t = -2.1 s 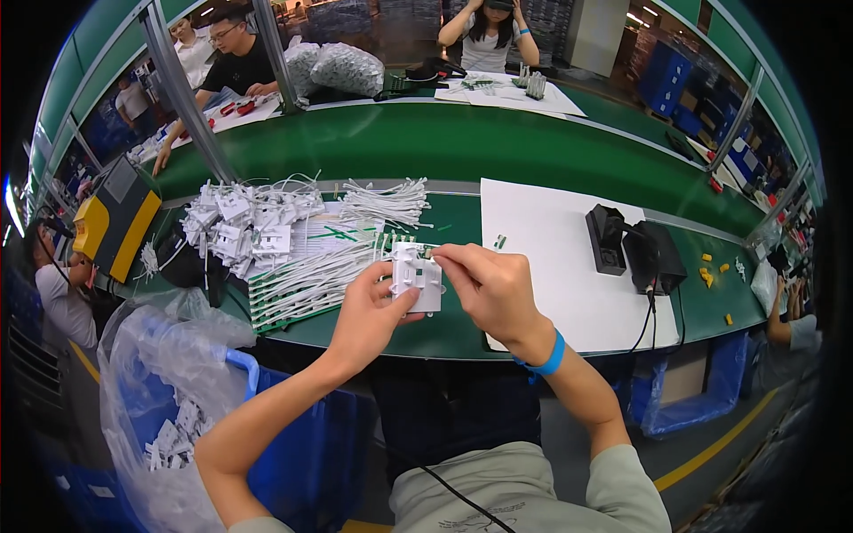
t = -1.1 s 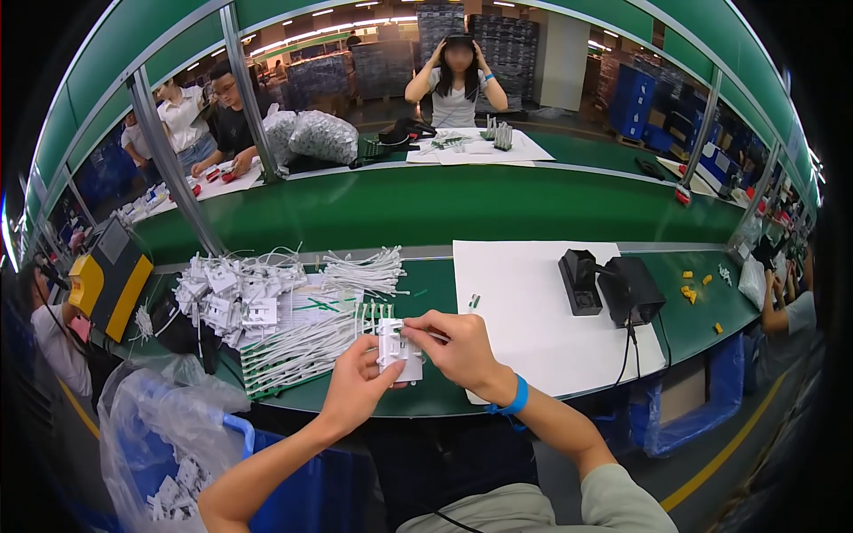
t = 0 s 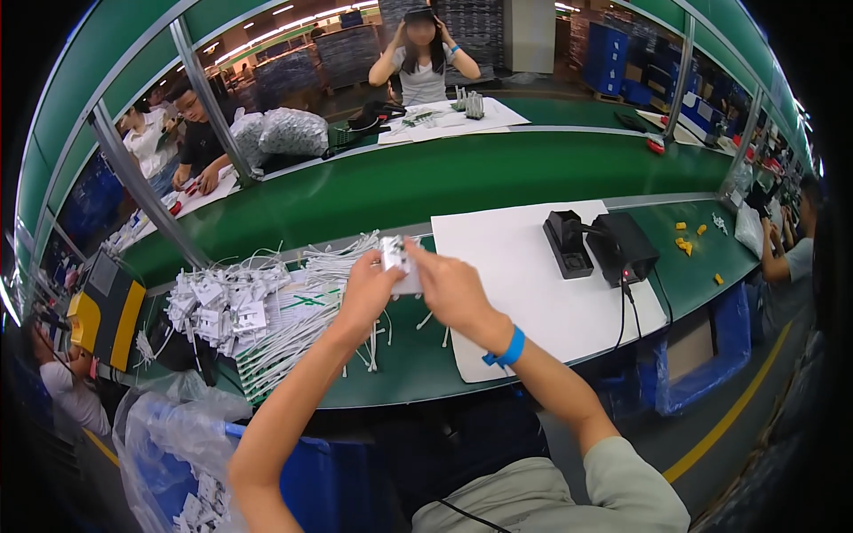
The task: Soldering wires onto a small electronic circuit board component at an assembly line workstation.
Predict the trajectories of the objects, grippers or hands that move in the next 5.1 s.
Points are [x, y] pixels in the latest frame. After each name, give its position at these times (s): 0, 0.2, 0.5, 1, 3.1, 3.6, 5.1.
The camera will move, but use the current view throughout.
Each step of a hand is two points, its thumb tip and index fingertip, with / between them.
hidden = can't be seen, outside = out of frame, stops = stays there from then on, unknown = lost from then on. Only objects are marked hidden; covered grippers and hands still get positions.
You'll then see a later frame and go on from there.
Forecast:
white plastic housing with green board and wire: [400, 265] [449, 236] [474, 233] [491, 248] [492, 321] [480, 319] [475, 301]
black soldering iron: [594, 232] [594, 232] [594, 232] [594, 232] [599, 231] [583, 269] [546, 290]
left hand: [402, 269]/[399, 257] [446, 220]/[446, 228] [480, 211]/[476, 223] [501, 230]/[494, 238] [501, 341]/[495, 325] [487, 345]/[492, 321] [486, 319]/[486, 309]
right hand: [424, 269]/[409, 239] [466, 240]/[456, 213] [499, 243]/[489, 211] [530, 265]/[534, 222] [585, 225]/[590, 226] [585, 259]/[582, 262] [538, 286]/[548, 288]

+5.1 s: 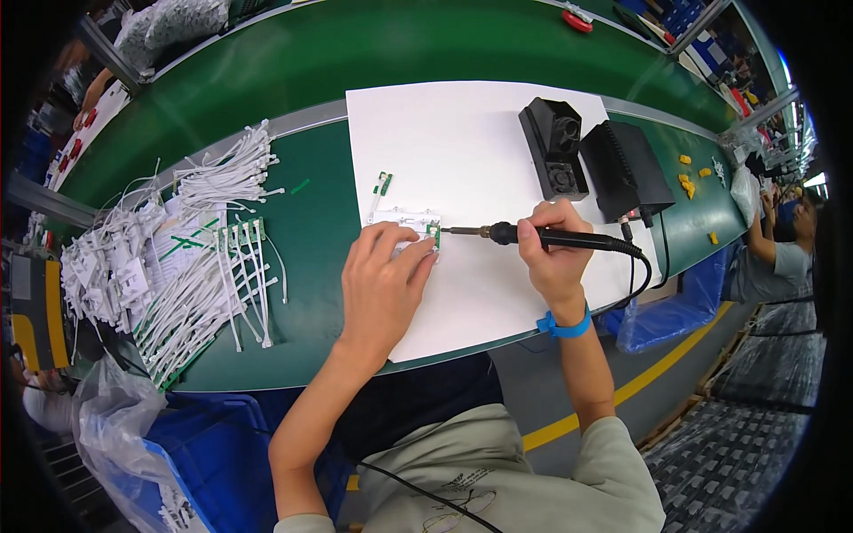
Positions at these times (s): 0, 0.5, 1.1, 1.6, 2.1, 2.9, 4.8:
black soldering iron: [528, 235] [525, 232] [532, 218] [534, 240] [523, 244] [553, 231] [483, 220]
left hand: [426, 257]/[427, 244] [428, 258]/[427, 244] [427, 258]/[424, 245] [416, 257]/[414, 238] stops
right hand: [513, 220]/[529, 226] [509, 218]/[525, 223] [519, 201]/[531, 214] [522, 221]/[538, 232] [507, 228]/[524, 238] [548, 211]/[561, 227] [471, 206]/[486, 213]

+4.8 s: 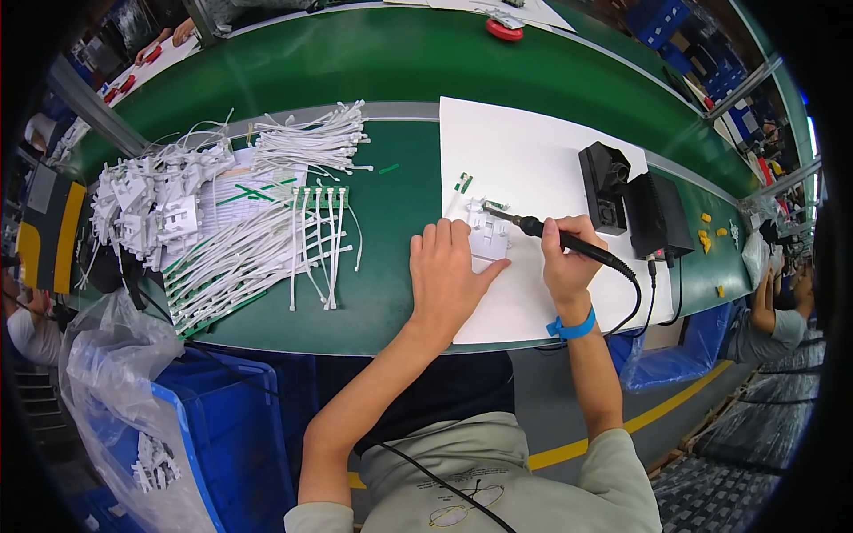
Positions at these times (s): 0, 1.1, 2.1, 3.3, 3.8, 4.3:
white plastic housing with green board and wire: hidden [488, 232] [473, 238] [506, 223] stops
black soldering iron: [549, 232] [604, 230] [629, 235] [612, 199] [589, 223] [577, 229]
right hand: [542, 218]/[552, 226] [603, 214]/[602, 226] [620, 212]/[615, 222] [585, 193]/[594, 182] [580, 211]/[588, 218] [569, 213]/[578, 222]

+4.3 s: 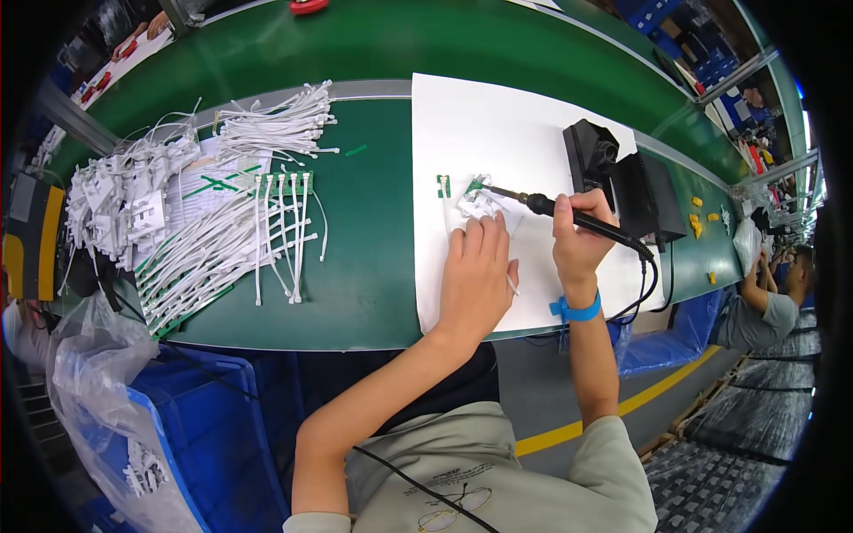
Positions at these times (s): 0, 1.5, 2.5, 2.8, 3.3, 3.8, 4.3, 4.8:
white plastic housing with green board and wire: [488, 204] [483, 205] [494, 209] [487, 216] [484, 202] [198, 63] hidden hidden
black soldering iron: [561, 212] [658, 203] [638, 166] stops
left hand: [510, 260]/[496, 213] [506, 260]/[493, 213] [511, 256]/[497, 211] [501, 247]/[494, 213] [482, 181]/[464, 168] [408, 101]/[419, 108] [285, 40]/[292, 46] [283, 49]/[253, 47]
right hand: [552, 195]/[563, 204] [666, 194]/[661, 210] [624, 149]/[624, 156] [551, 210]/[566, 184] [498, 202]/[522, 161] [450, 150]/[479, 96] [457, 175]/[462, 141] [454, 182]/[453, 157]

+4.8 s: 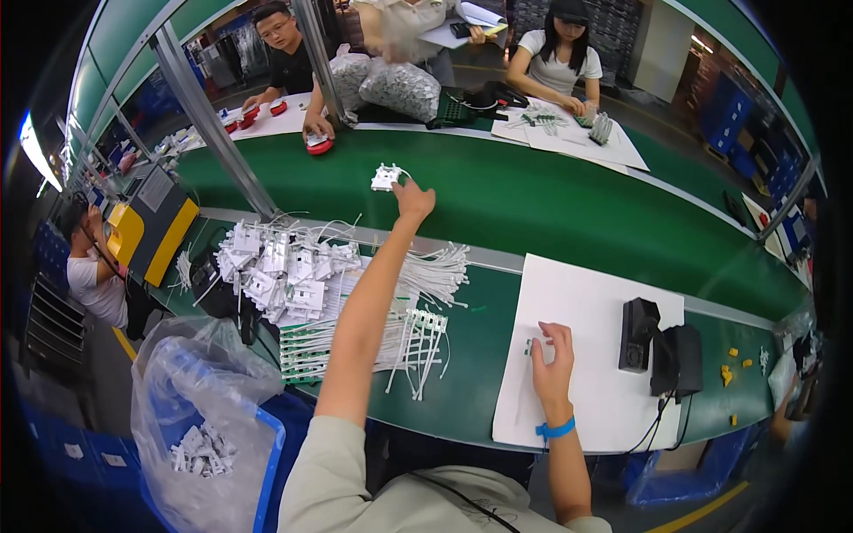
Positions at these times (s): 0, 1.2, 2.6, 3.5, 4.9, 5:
small green circuit board with white wire: [528, 348] [528, 348] [503, 330] [504, 330] [513, 334] [513, 334]
left hand: [430, 190]/[404, 176] [406, 315]/[398, 296] [437, 418]/[439, 408] [444, 408]/[449, 402] stops
right hand: [537, 342]/[540, 325] [475, 296]/[478, 291] [503, 328]/[510, 324] [507, 328]/[510, 322] [512, 330]/[517, 328] [511, 330]/[516, 328]

